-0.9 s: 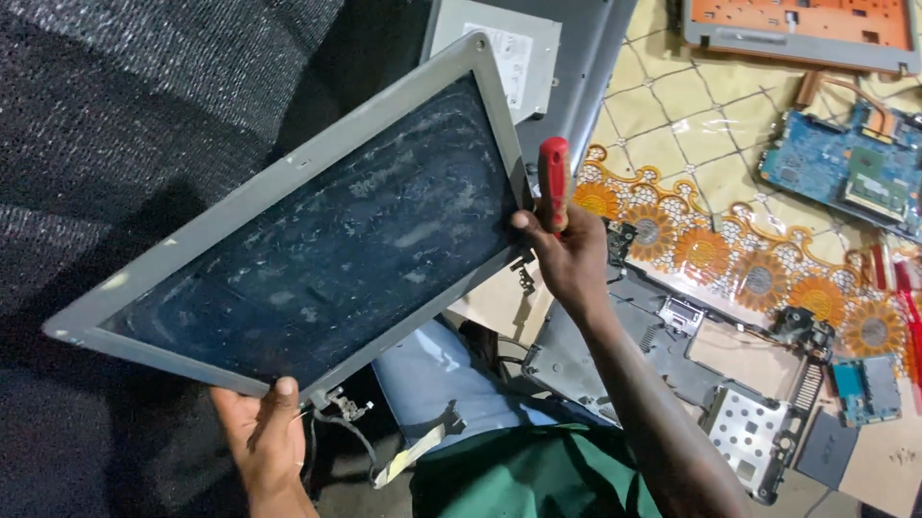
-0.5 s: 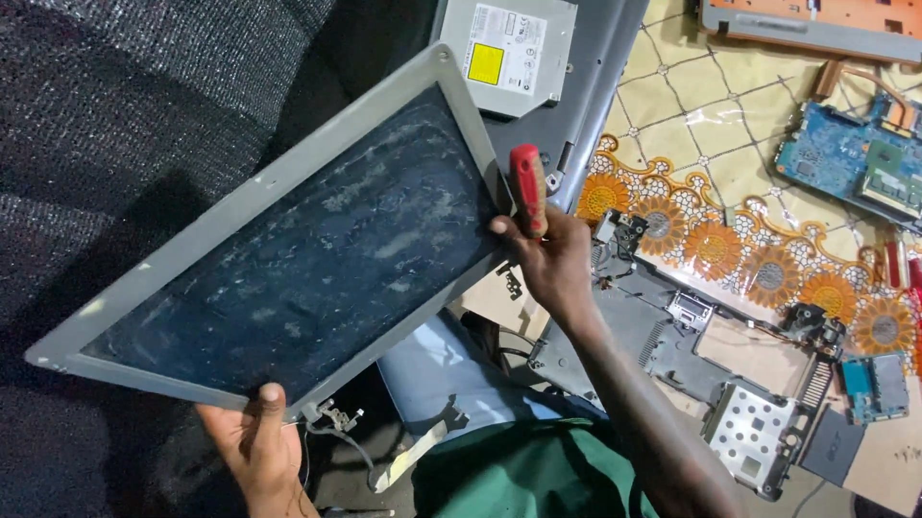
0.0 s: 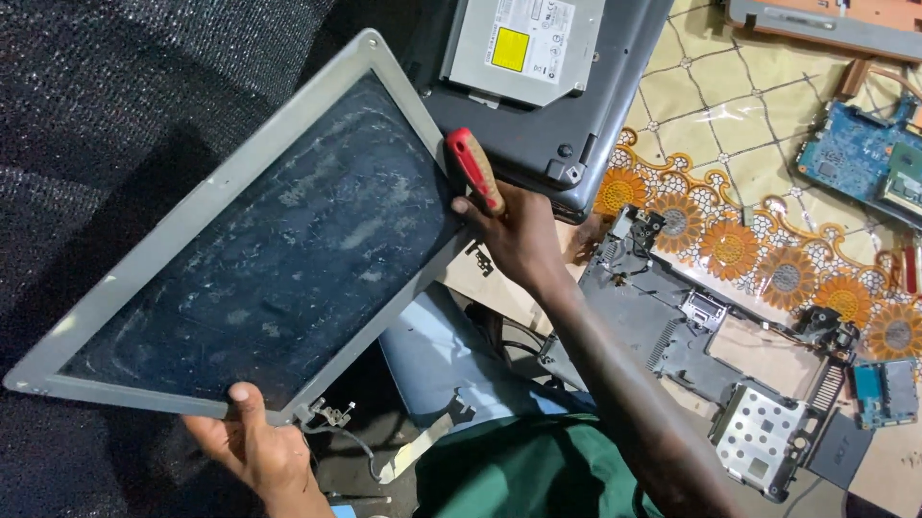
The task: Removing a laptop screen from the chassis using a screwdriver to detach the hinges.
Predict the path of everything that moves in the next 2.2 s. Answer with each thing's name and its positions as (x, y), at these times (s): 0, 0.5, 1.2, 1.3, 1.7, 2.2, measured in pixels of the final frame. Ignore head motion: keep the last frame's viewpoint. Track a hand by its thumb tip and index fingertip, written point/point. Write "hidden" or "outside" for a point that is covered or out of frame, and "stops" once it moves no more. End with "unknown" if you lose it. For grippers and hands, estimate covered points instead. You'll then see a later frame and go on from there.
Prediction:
gray-framed laptop screen: (269, 252) (254, 253) (251, 257) (246, 257) (227, 264) (221, 267)
red and tan screwdriver: (475, 171) (496, 194) (463, 198) (452, 204) (447, 218) (453, 213)
left hand: (242, 385)/(184, 375) (236, 381)/(178, 377) (237, 387)/(173, 384) (235, 386)/(170, 383) (218, 398)/(143, 405) (217, 402)/(149, 407)
right hand: (456, 205)/(464, 201) (500, 232)/(490, 226) (453, 241)/(455, 223) (460, 243)/(461, 229) (469, 237)/(476, 247) (473, 241)/(473, 241)

